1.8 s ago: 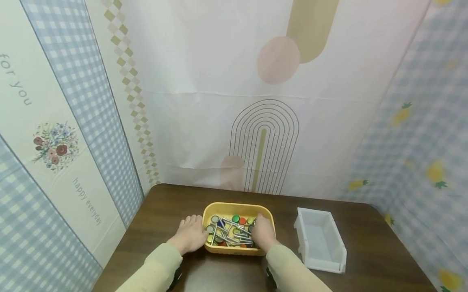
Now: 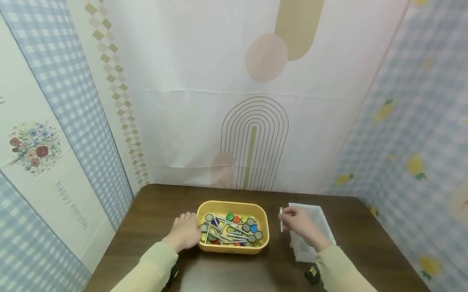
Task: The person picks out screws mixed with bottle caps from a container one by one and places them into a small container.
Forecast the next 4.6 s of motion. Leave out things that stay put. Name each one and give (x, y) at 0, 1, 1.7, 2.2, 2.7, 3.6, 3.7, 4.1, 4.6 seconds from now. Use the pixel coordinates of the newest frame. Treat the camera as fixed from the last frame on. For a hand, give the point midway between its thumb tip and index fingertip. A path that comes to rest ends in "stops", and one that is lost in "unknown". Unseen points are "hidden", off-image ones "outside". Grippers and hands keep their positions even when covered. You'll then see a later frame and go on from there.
right hand: (282, 215) (306, 233) (306, 235) (307, 222) (289, 204) (242, 223) (240, 225) (238, 229) (242, 229)

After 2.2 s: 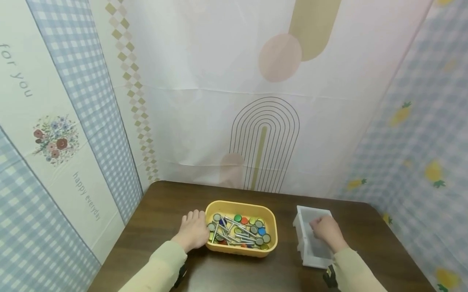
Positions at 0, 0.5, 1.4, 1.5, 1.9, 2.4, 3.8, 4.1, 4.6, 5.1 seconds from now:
silver screw: (247, 232) (247, 232) (247, 232) (247, 232) (247, 232) hidden (253, 220) (258, 218) (285, 215) (309, 225)
right hand: (316, 226) (298, 206) (249, 224) (247, 225) (246, 229) (249, 229) (253, 217) (259, 214) (285, 212) (310, 223)

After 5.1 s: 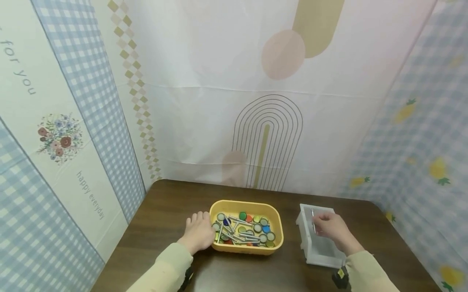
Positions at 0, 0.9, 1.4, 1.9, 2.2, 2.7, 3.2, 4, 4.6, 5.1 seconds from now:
silver screw: (313, 222) (312, 233) (311, 239) stops
right hand: (314, 220) (313, 232) (319, 240) (319, 239) (319, 239) (319, 224) (285, 209) (252, 226) (248, 232) (248, 234)

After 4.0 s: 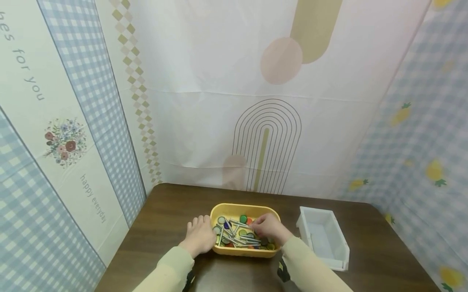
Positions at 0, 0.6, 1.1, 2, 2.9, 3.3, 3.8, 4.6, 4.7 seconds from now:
silver screw: (248, 238) (248, 238) (248, 238) (248, 236) (256, 224) (266, 220) (295, 215) (314, 235) (314, 238)
right hand: (253, 229) (249, 234) (249, 237) (250, 233) (254, 222) (265, 217) (294, 209) (317, 233) (318, 236)

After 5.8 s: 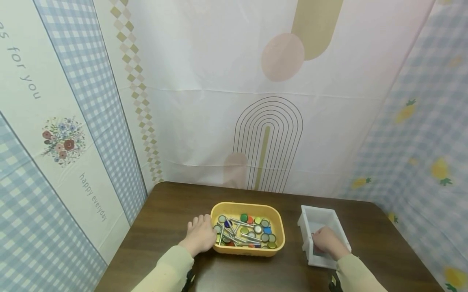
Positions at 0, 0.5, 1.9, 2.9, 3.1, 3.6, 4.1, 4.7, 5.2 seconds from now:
silver screw: (252, 239) (252, 239) (252, 239) (250, 238) (250, 237) (252, 234) (257, 224) (270, 219) (291, 213)
right hand: (317, 239) (312, 219) (250, 234) (249, 239) (249, 239) (253, 234) (257, 222) (270, 216) (291, 209)

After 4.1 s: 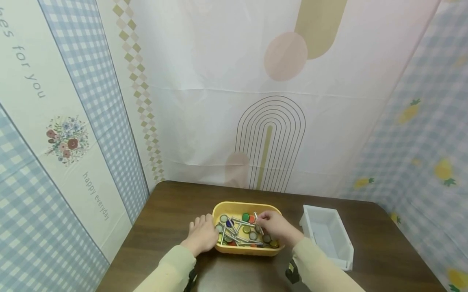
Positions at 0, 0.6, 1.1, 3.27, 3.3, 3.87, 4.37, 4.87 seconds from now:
silver screw: (259, 223) (272, 219) (293, 213) hidden hidden (317, 244) stops
right hand: (259, 221) (272, 215) (293, 209) unknown

